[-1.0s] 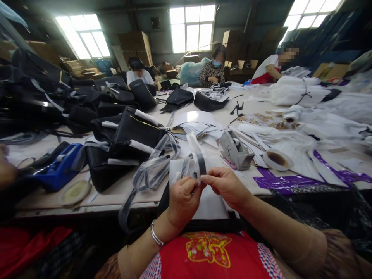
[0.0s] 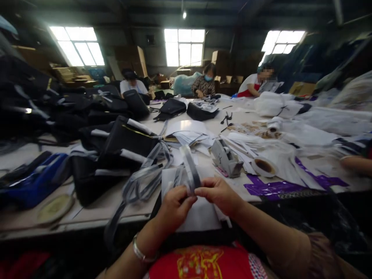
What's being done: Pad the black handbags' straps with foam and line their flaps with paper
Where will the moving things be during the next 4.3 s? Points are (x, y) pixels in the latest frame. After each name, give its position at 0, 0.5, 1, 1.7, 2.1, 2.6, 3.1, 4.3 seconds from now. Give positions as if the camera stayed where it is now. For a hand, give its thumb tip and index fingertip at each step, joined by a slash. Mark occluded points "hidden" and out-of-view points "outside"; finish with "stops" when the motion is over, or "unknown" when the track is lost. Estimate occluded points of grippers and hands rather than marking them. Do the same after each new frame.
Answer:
plastic-wrapped bag strap: (192, 170) (190, 171) (190, 172) (186, 178) (189, 179) (191, 180) (194, 178) (200, 183)
left hand: (197, 199)/(195, 203) (194, 187)/(196, 189) (192, 196)/(197, 195) (192, 189)/(190, 199) (192, 198)/(197, 196) (191, 178)/(189, 189) (196, 189)/(191, 199) (204, 189)/(205, 195)
right hand: (193, 193)/(198, 198) (196, 193)/(197, 199) (194, 183)/(196, 190) (195, 199)/(196, 203) (190, 186)/(197, 193) (195, 192)/(198, 197) (195, 176)/(201, 185) (220, 214)/(226, 215)

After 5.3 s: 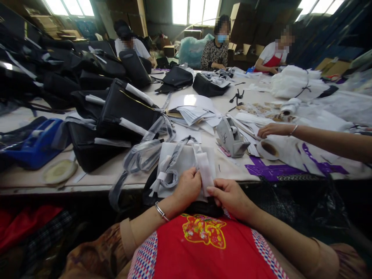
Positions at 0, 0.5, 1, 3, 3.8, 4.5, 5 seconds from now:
brown cardboard strip: hidden hidden hidden hidden (239, 154) (213, 175) (204, 178)
left hand: (202, 170)/(205, 178) (205, 181)/(204, 189) (209, 179)/(207, 187) (213, 178)/(210, 182) (210, 179)/(209, 182) (210, 181)/(209, 183) (209, 184)/(209, 184)
right hand: (208, 188)/(212, 196) (204, 186)/(208, 195) (216, 189)/(214, 191) unknown

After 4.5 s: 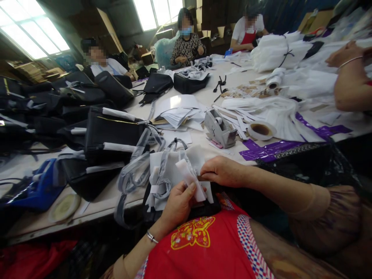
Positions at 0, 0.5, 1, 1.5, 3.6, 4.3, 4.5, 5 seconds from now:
brown cardboard strip: (201, 175) (192, 181) (184, 182) (185, 182) hidden (186, 184) (186, 185) (180, 185)
left hand: (196, 184)/(198, 184) (197, 186)/(200, 185) (194, 188)/(198, 187) (197, 188)/(200, 192) (202, 190)/(200, 195) (201, 186)/(204, 193) (202, 187)/(201, 198) (201, 193)/(198, 201)
right hand: (204, 177)/(204, 181) (203, 196)/(192, 185) (196, 191)/(192, 188) (196, 189)/(195, 190) unknown

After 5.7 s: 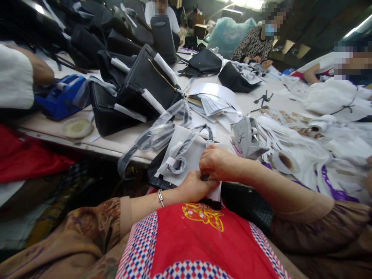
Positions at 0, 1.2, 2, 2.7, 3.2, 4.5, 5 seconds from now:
plastic-wrapped bag strap: (210, 159) (212, 157) (216, 166) stops
brown cardboard strip: hidden hidden hidden (231, 194) (270, 146) hidden hidden
left hand: (217, 184)/(212, 187) (217, 182)/(215, 187) (216, 177)/(214, 187) (219, 175)/(217, 185) (225, 175)/(216, 185) (218, 175)/(217, 184) (217, 175)/(216, 184)
right hand: (205, 172)/(206, 176) (210, 179)/(210, 181) (222, 180)/(214, 177) (225, 177)/(219, 181) (266, 140)/(264, 143) (221, 175)/(222, 185) (217, 173)/(222, 183)

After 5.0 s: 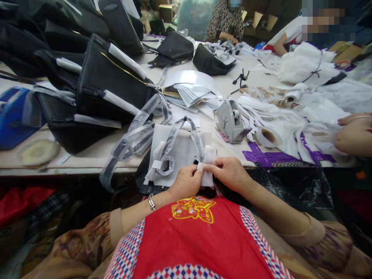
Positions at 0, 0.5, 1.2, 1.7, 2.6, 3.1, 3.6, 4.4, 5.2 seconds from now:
black leather handbag: (179, 163) (179, 163) (179, 163) (179, 163) (184, 170) (197, 179) (211, 172) (235, 159) (198, 162)
left hand: (205, 168)/(206, 177) (205, 169)/(206, 177) (207, 170)/(207, 178) (206, 172)/(205, 177) (163, 161)/(153, 145) unknown
right hand: (205, 166)/(211, 174) (211, 170)/(210, 176) (209, 166)/(205, 168) (205, 170)/(203, 176) (229, 184)/(209, 176) (198, 200)/(179, 162) (240, 181)/(235, 171) (257, 176)/(255, 167) (244, 156)/(233, 160)

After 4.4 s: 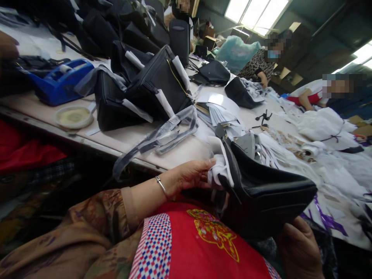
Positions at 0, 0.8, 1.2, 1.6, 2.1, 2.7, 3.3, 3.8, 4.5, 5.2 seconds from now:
black leather handbag: (262, 194) (217, 182) (220, 185) (218, 188) (213, 183) (214, 187) (213, 184) (214, 187) (221, 189) (215, 191)
left hand: (216, 162)/(220, 170) (203, 164)/(196, 154) (196, 173)/(196, 167) (221, 158)/(219, 149) (219, 138)/(206, 142) (227, 128)/(214, 136) (212, 143)/(205, 141) (254, 155)/(245, 145) (250, 142)/(247, 134) (256, 149)/(242, 151)
right hand: (280, 221)/(278, 210) (266, 193)/(251, 193) (264, 187)/(248, 175) (255, 183)/(243, 183) (247, 182)/(246, 193) (234, 154)/(232, 152) (244, 151)/(242, 154) (245, 139)/(245, 146) (262, 199)/(259, 177) (258, 209)/(252, 181)

